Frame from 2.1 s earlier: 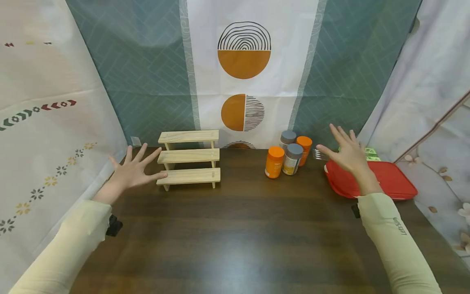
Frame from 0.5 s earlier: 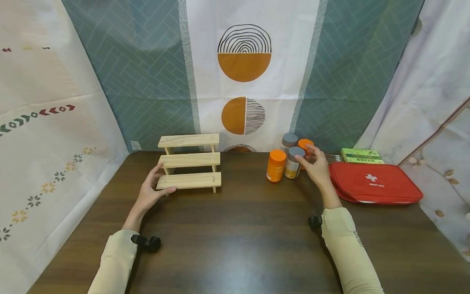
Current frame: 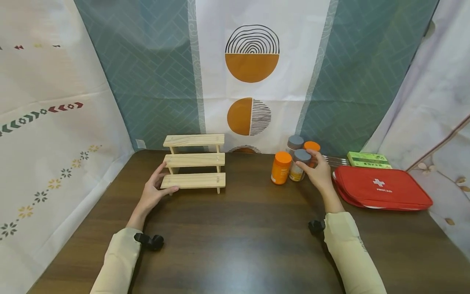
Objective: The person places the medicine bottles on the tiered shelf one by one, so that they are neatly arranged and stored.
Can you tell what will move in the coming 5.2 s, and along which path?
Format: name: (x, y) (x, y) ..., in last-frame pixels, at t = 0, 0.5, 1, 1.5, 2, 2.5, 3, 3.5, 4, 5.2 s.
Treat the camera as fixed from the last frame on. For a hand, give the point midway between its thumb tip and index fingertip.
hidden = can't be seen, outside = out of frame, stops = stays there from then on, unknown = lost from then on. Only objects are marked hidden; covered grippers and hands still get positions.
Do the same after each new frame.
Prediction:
gray-capped medicine bottle: (299, 166) (299, 166) (299, 166) (299, 166) (302, 164) (304, 162) (306, 159) (306, 143) (289, 128) (219, 128)
right hand: (301, 156) (301, 157) (301, 156) (302, 156) (305, 154) (308, 152) (312, 150) (311, 131) (294, 115) (216, 116)

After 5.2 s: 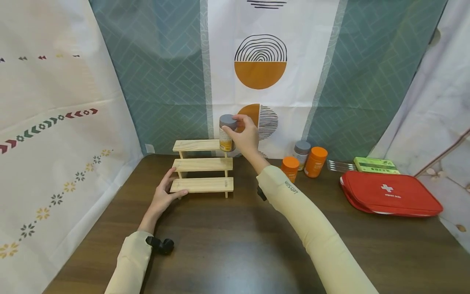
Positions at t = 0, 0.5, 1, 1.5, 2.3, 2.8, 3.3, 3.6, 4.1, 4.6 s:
gray-capped medicine bottle: (228, 133) (209, 131) (196, 130) (190, 131) stops
right hand: (225, 122) (205, 120) (192, 119) (188, 118) (204, 123) (220, 127) (241, 138) (256, 143) (282, 144) (294, 148)

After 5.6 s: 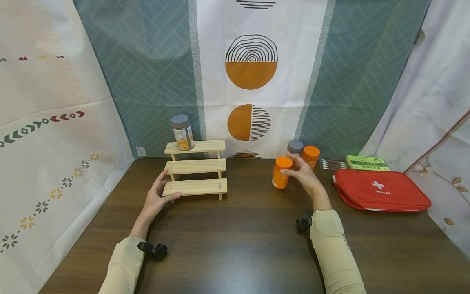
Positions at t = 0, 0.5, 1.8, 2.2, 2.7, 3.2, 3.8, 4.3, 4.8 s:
orange medicine bottle: (281, 173) (282, 172) (282, 171) (281, 170) (279, 168) (277, 164) (269, 160) (257, 147) (232, 134)
right hand: (282, 161) (283, 162) (284, 160) (284, 159) (282, 156) (280, 154) (272, 150) (260, 136) (233, 124)

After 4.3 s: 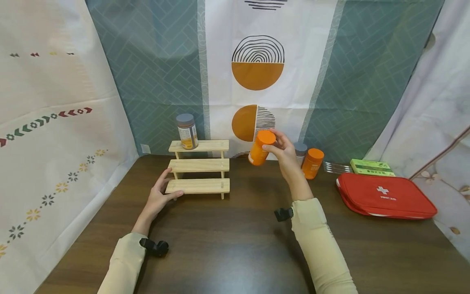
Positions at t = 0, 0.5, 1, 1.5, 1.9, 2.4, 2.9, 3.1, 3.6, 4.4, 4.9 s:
orange medicine bottle: (261, 148) (237, 135) (219, 131) (213, 132) stops
right hand: (265, 137) (238, 124) (218, 119) (212, 120) (214, 119) (212, 119) (210, 119) (210, 119) (214, 121) (229, 130) (242, 139)

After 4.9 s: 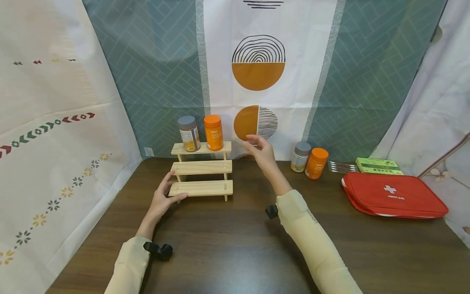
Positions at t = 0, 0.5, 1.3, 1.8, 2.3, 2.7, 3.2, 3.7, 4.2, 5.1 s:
orange medicine bottle: (316, 163) (316, 163) (316, 163) (316, 163) (316, 163) (316, 163) (314, 161) (315, 162) (317, 160) (316, 143)
right hand: (243, 140) (259, 149) (297, 141) (328, 139) (327, 145) (324, 150) (320, 153) (320, 154) (322, 152) (323, 134)

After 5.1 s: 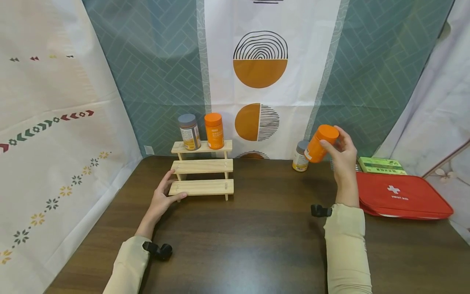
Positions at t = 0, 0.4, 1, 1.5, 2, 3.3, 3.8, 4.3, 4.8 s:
orange medicine bottle: (321, 144) (318, 139) (295, 137) (239, 145) (208, 149) (187, 155) stops
right hand: (326, 133) (324, 128) (302, 125) (240, 131) (206, 135) (182, 144) (182, 143) (192, 145) (205, 150)

